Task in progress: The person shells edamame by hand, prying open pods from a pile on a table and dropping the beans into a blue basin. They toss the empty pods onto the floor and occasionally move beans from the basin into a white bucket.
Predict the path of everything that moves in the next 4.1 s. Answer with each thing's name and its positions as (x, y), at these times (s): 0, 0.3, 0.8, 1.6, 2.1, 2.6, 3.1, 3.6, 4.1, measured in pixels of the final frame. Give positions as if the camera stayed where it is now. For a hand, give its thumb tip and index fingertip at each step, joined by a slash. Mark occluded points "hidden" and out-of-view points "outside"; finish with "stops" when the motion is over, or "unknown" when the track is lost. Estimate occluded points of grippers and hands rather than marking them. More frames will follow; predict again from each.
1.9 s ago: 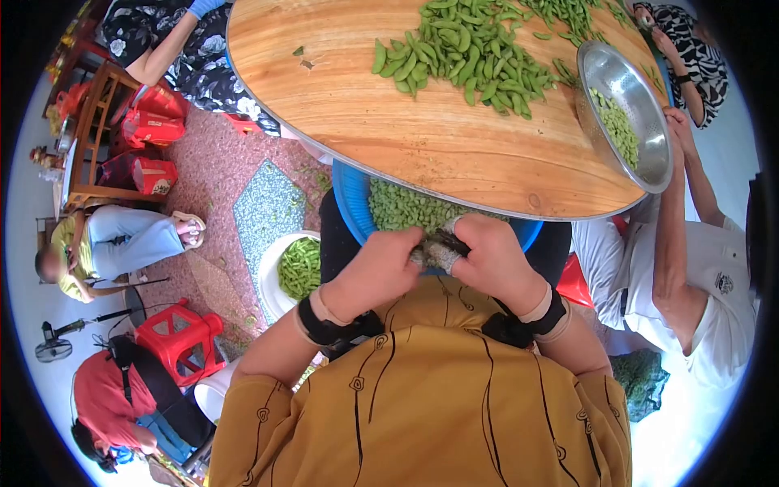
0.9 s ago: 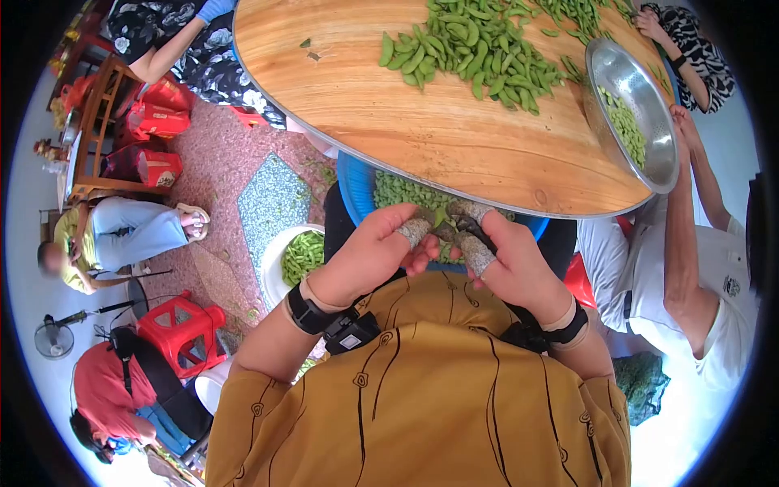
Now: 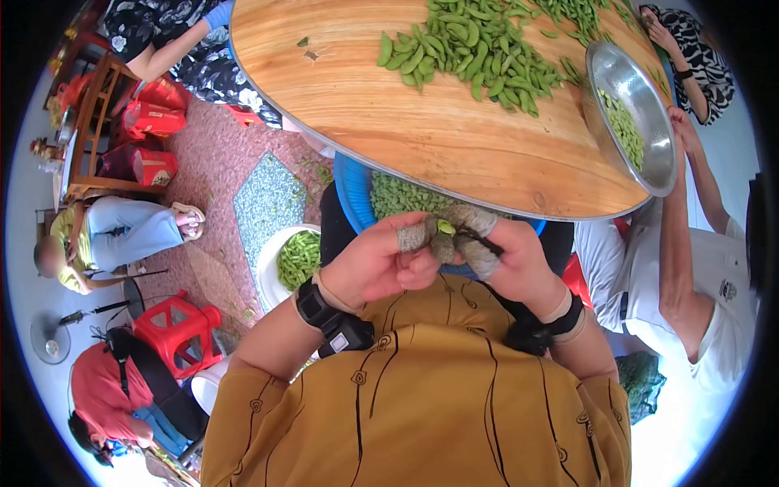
small black shelling tool: (475, 237) (478, 232) (438, 244) (503, 108) (503, 166) (501, 194) (492, 209) (469, 214) (479, 217)
green edamame pod: (446, 228) (444, 238) (426, 257) hidden hidden hidden hidden hidden hidden
green edamame pod: hidden hidden hidden hidden (476, 154) (455, 167) (470, 203) (452, 213) (446, 209)
left hand: (423, 230)/(442, 230) (431, 236)/(439, 242) (419, 253)/(423, 264) (388, 249)/(383, 240) (464, 158)/(480, 162) (441, 199)/(460, 201) (437, 219)/(450, 207) (429, 231)/(438, 206) (413, 226)/(434, 213)
right hand: (461, 247)/(446, 217) (459, 245)/(455, 223) (452, 267)/(452, 249) (485, 121)/(503, 112) (489, 164)/(500, 148) (500, 221)/(480, 178) (493, 234)/(465, 207) (466, 226)/(448, 225) (466, 241)/(459, 227)

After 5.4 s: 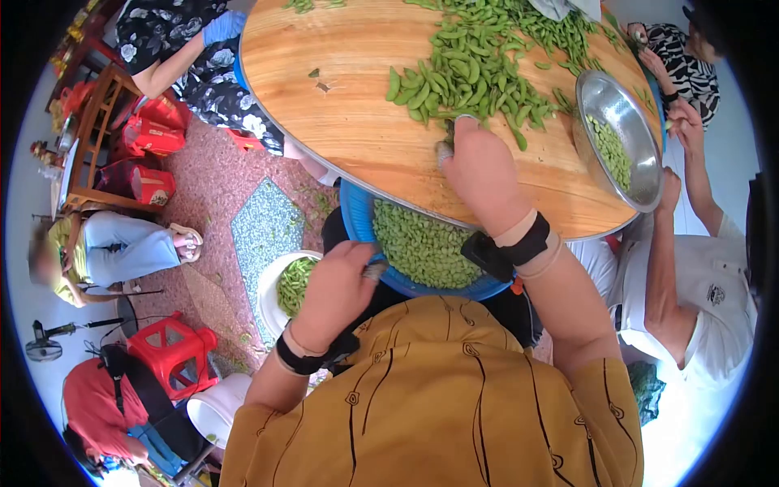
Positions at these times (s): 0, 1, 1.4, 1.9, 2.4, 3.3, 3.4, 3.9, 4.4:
small black shelling tool: (450, 131) (487, 225) (483, 233) (482, 247) (493, 240) (518, 176) (504, 166) (482, 243) (480, 247)
green edamame pod: hidden (462, 210) (466, 228) (461, 238) (463, 256) (454, 214) hidden hidden hidden
green edamame pod: hidden hidden hidden hidden hidden (493, 163) (492, 163) (464, 236) (457, 235)
left hand: (374, 269)/(377, 249) (441, 237)/(458, 228) (446, 242)/(454, 243) (443, 245)/(452, 246) (446, 247)/(456, 258) (439, 238)/(442, 221) (396, 265)/(404, 249) (452, 239)/(464, 241) (428, 263)/(451, 259)
right hand: (442, 147)/(459, 141) (490, 251)/(470, 215) (484, 252)/(463, 234) (470, 265)/(472, 256) (475, 256)/(469, 249) (506, 185)/(512, 171) (504, 177)/(509, 162) (467, 254)/(469, 230) (487, 271)/(472, 244)

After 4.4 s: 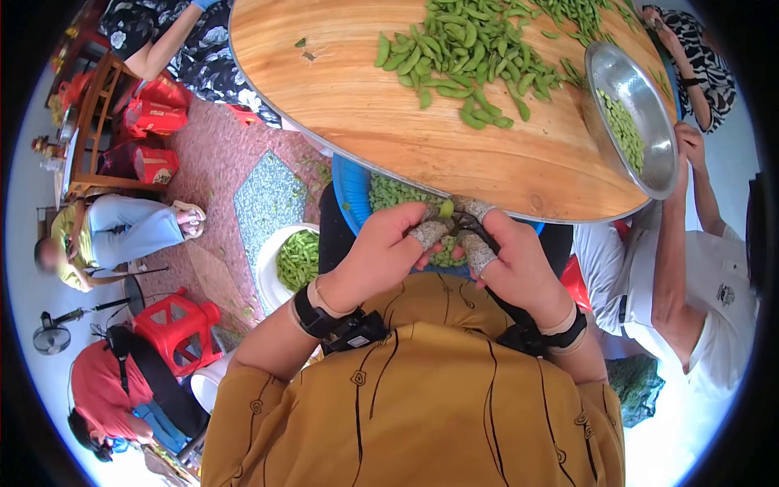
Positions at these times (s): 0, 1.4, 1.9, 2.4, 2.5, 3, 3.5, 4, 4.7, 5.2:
small black shelling tool: (472, 225) (469, 234) (475, 228) (470, 236) (473, 234) (462, 237) (539, 122) (518, 183) (490, 213) (482, 224)
green edamame pod: (447, 211) (448, 230) (443, 235) (437, 245) hidden hidden hidden hidden hidden hidden
green edamame pod: (521, 107) (521, 107) (521, 107) (521, 107) (521, 107) (521, 107) (520, 104) (500, 140) (463, 201) (457, 217)
left hand: (415, 240)/(440, 237) (434, 234)/(440, 247) (432, 234)/(448, 236) (424, 250)/(441, 234) (418, 239)/(433, 213) (356, 231)/(342, 199) (321, 246)/(325, 226) (428, 226)/(442, 195) (446, 221)/(461, 217) (431, 221)/(450, 216)
right hand: (478, 252)/(463, 221) (471, 256)/(451, 234) (464, 243)/(461, 228) (462, 247)/(468, 234) (462, 245)/(473, 234) (445, 247)/(451, 233) (523, 133)/(534, 122) (495, 194)/(499, 197) (495, 240)/(470, 204) (472, 242)/(458, 218)

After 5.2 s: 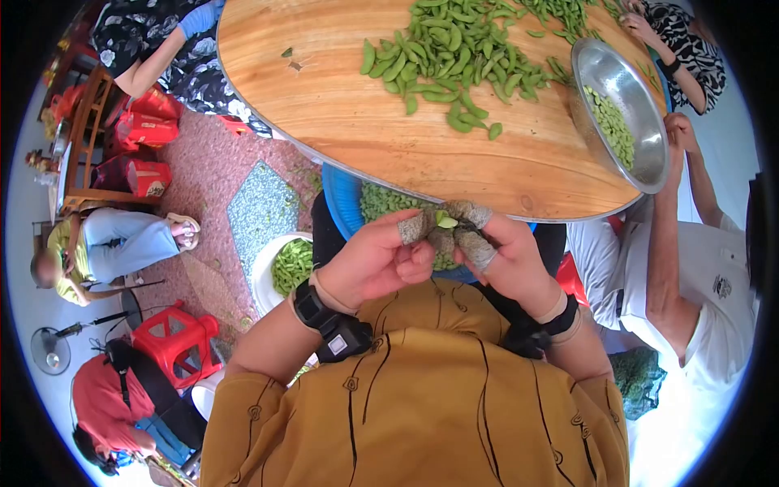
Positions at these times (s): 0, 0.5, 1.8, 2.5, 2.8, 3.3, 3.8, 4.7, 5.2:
small black shelling tool: (471, 228) (471, 225) (466, 194) (480, 202) (474, 214) (459, 223) (452, 236) (452, 229) (465, 212)
green edamame pod: (494, 130) (494, 130) (428, 214) (436, 193) (428, 197) (432, 215) (423, 233) (431, 263) hidden
left hand: (420, 227)/(439, 221) (424, 237)/(442, 236) (409, 222)/(432, 225) (416, 215)/(426, 213) (417, 218)/(434, 209) (410, 229)/(416, 222) (400, 230)/(418, 244) (419, 268)/(433, 262) (314, 283)/(298, 280)
right hand: (462, 246)/(447, 223) (453, 245)/(449, 234) (441, 226)/(444, 204) (457, 213)/(464, 192) (468, 241)/(468, 211) (459, 238)/(433, 201) (451, 249)/(436, 236) (443, 250)/(443, 249) (443, 225)/(452, 213)

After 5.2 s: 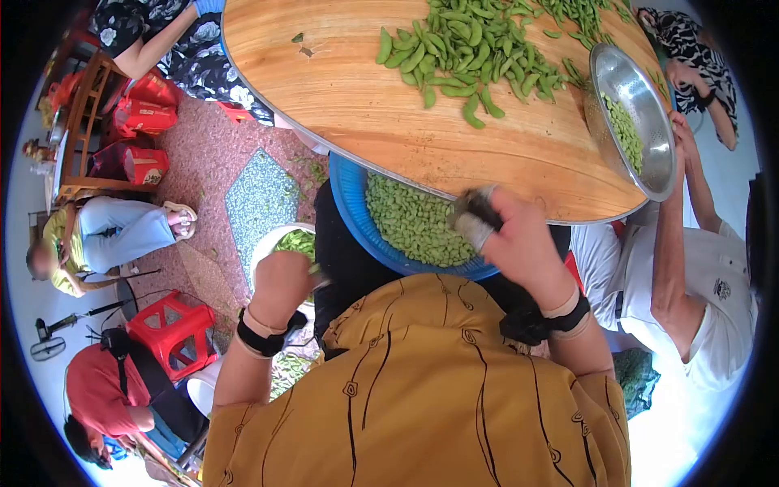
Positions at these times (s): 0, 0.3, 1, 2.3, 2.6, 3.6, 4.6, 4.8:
small black shelling tool: (482, 211) (488, 116) (505, 214) (470, 230) (465, 236) (464, 229) (484, 102) (513, 135)
green edamame pod: (470, 113) (471, 109) (460, 217) (442, 226) (443, 226) (437, 221) hidden hidden
green edamame pod: hidden hidden (472, 106) (472, 106) (472, 106) (472, 106) (479, 129) (481, 133)
left hand: (319, 277)/(303, 274) (356, 250)/(345, 238) (451, 247)/(459, 249) (435, 227)/(440, 241) (431, 236)/(433, 237) (419, 232)/(441, 223) (290, 281)/(280, 245) (338, 241)/(336, 214)
right hand: (461, 224)/(469, 211) (481, 128)/(493, 116) (480, 243)/(479, 203) (466, 249)/(443, 222) (466, 257)/(442, 233) (464, 247)/(456, 227) (475, 112)/(489, 105) (499, 144)/(511, 141)

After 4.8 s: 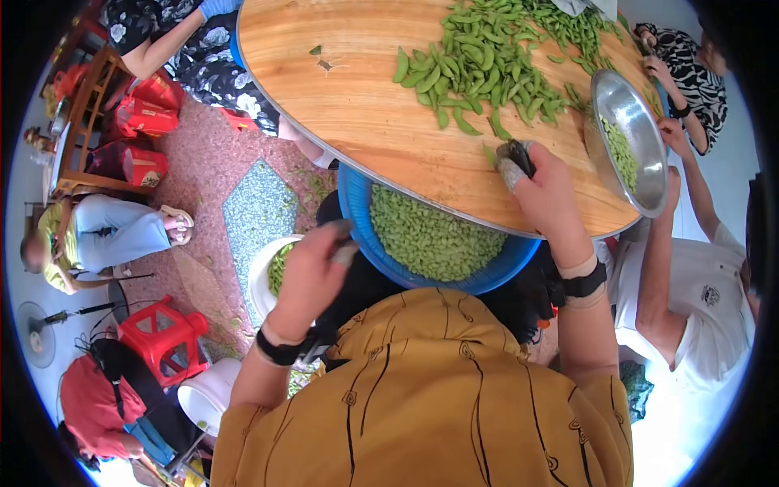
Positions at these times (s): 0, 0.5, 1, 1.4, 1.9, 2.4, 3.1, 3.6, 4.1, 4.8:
small black shelling tool: (520, 157) (530, 204) (493, 219) (487, 251) (473, 254) (517, 130) (506, 223) (494, 231) (482, 237) (486, 251)
green edamame pod: (491, 155) (491, 205) (474, 214) (464, 234) (453, 257) hidden hidden hidden hidden hidden
green edamame pod: (498, 127) (498, 127) (498, 127) (498, 127) (498, 127) (497, 123) (464, 210) (468, 221) (458, 235) (457, 262)
left hand: (350, 253)/(349, 227) (470, 227)/(479, 217) (449, 221)/(461, 221) (443, 231)/(456, 233) (445, 254)/(447, 265) (337, 268)/(325, 264) (446, 229)/(465, 218) (443, 227)/(456, 222) (438, 249)/(437, 234) (439, 276)/(457, 284)
right hand: (507, 165)/(517, 163) (514, 223)/(505, 199) (500, 248)/(476, 209) (477, 262)/(478, 237) (464, 267)/(471, 253) (516, 139)/(523, 127) (497, 241)/(487, 205) (494, 255)/(474, 221) (482, 260)/(460, 245) (472, 268)/(464, 245)

